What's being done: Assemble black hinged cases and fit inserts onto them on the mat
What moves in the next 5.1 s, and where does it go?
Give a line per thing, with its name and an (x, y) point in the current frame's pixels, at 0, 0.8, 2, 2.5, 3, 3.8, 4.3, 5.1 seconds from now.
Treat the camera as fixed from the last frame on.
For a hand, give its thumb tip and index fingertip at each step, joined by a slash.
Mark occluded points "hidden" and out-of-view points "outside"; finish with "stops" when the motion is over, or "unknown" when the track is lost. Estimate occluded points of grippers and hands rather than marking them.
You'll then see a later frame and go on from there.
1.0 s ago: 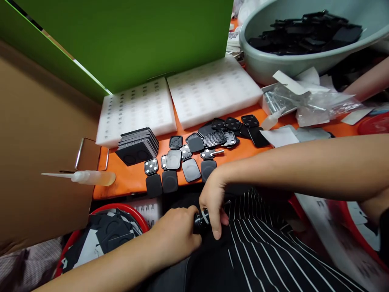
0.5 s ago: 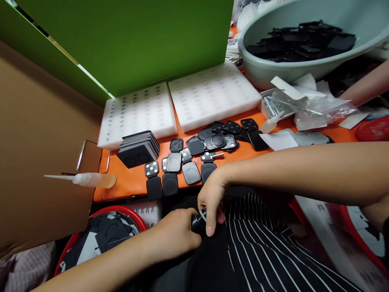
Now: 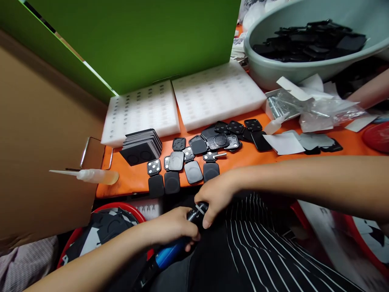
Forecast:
blue and black electric screwdriver: (174, 247) (189, 222) (186, 217) stops
left hand: (196, 239)/(198, 231) (188, 239)/(193, 231) (185, 238)/(190, 227) (185, 238)/(189, 227) (184, 237)/(189, 227) (184, 237)/(189, 228) (184, 237)/(190, 230) (182, 235)/(187, 228)
right hand: (202, 221)/(207, 213) (201, 223)/(209, 221) (203, 221)/(202, 211) (203, 221)/(200, 209) (203, 221)/(200, 212) (203, 226)/(198, 209) (200, 223)/(197, 212) (199, 220)/(208, 219)

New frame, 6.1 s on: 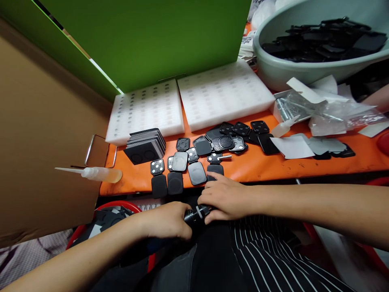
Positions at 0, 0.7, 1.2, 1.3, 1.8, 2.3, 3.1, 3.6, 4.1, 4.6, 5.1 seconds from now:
blue and black electric screwdriver: (188, 217) (190, 218) (196, 219) (195, 219) (169, 223) (168, 224) (168, 223) (201, 224) (205, 225) (205, 225) (180, 245)
left hand: (185, 238)/(191, 229) (185, 241)/(189, 233) (189, 237)/(193, 229) (187, 236)/(190, 230) (181, 238)/(181, 236) (182, 240)/(184, 237) (183, 236)/(187, 232) (212, 236)/(208, 223) (212, 232)/(211, 229) (214, 232)/(212, 222) (212, 245)/(206, 240)
right hand: (204, 224)/(203, 209) (204, 228)/(201, 216) (212, 240)/(221, 230) (209, 243)/(221, 232) (207, 232)/(212, 228) (203, 235)/(205, 222) (201, 230)/(202, 218) (215, 234)/(218, 219) (217, 236)/(216, 223) (217, 234)/(217, 220) (217, 240)/(215, 224)

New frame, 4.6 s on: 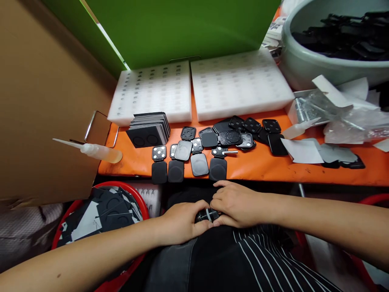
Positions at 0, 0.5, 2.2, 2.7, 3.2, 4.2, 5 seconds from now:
blue and black electric screwdriver: (203, 216) (178, 231) hidden hidden hidden hidden hidden
silver stack of small magnets: (230, 152) (230, 152) (230, 152) (226, 153) (218, 150) (204, 145) (217, 150)
left hand: (212, 224)/(210, 214) (211, 236)/(204, 230) unknown
right hand: (215, 226)/(216, 213) (215, 231)/(214, 216) (195, 216)/(192, 207) (231, 153)/(230, 152) (232, 152)/(227, 155) (200, 147)/(199, 147) (198, 153)/(198, 150)

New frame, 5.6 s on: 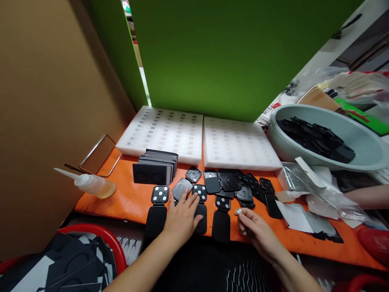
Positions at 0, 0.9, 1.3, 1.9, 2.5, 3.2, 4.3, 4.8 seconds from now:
silver stack of small magnets: (237, 213) (224, 207) (229, 213) (239, 184) hidden hidden hidden hidden
black hinged case: (229, 182) (229, 182) (229, 182) (228, 182) (233, 185) (232, 222) (227, 218) (230, 222)
left hand: (202, 214)/(201, 198) (221, 250)/(233, 234) unknown
right hand: (239, 212)/(236, 215) (219, 207)/(216, 208) (227, 216)/(223, 215) (241, 188)/(233, 186) (238, 189)/(244, 195) (254, 219)/(245, 216) (228, 204)/(228, 204) (224, 204)/(223, 205)

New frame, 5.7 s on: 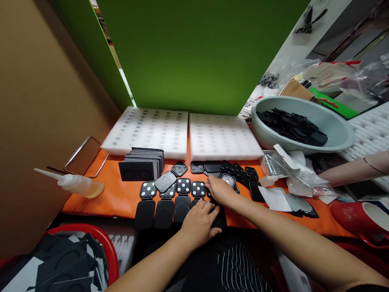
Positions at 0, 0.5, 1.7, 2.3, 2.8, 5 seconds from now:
black hinged case: (219, 208) (218, 204) (217, 204) (215, 205) (215, 203) (222, 200)
left hand: (221, 231)/(221, 207) (221, 231)/(221, 207) (224, 213)/(217, 194) (222, 217)/(214, 196) (221, 216)/(214, 198) unknown
right hand: (207, 183)/(209, 185) (205, 188)/(207, 188) (216, 186)/(216, 188) (216, 192)/(217, 191) (217, 190)/(220, 193) (292, 233)/(291, 234)

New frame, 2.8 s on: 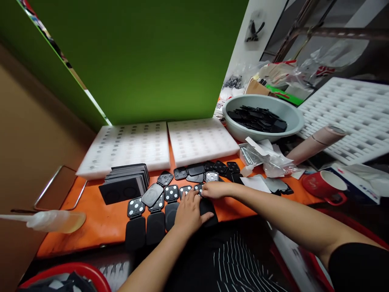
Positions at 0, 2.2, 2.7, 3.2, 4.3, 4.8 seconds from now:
silver stack of small magnets: hidden (280, 214) (281, 231) hidden hidden hidden
black hinged case: (213, 178) (213, 178) (213, 178) (213, 178) (223, 202) (224, 203)
right hand: (203, 190)/(206, 193) (272, 213)/(273, 214) (272, 232)/(276, 232) (228, 189)/(225, 185) (218, 182)/(219, 182) (216, 182)/(222, 175)

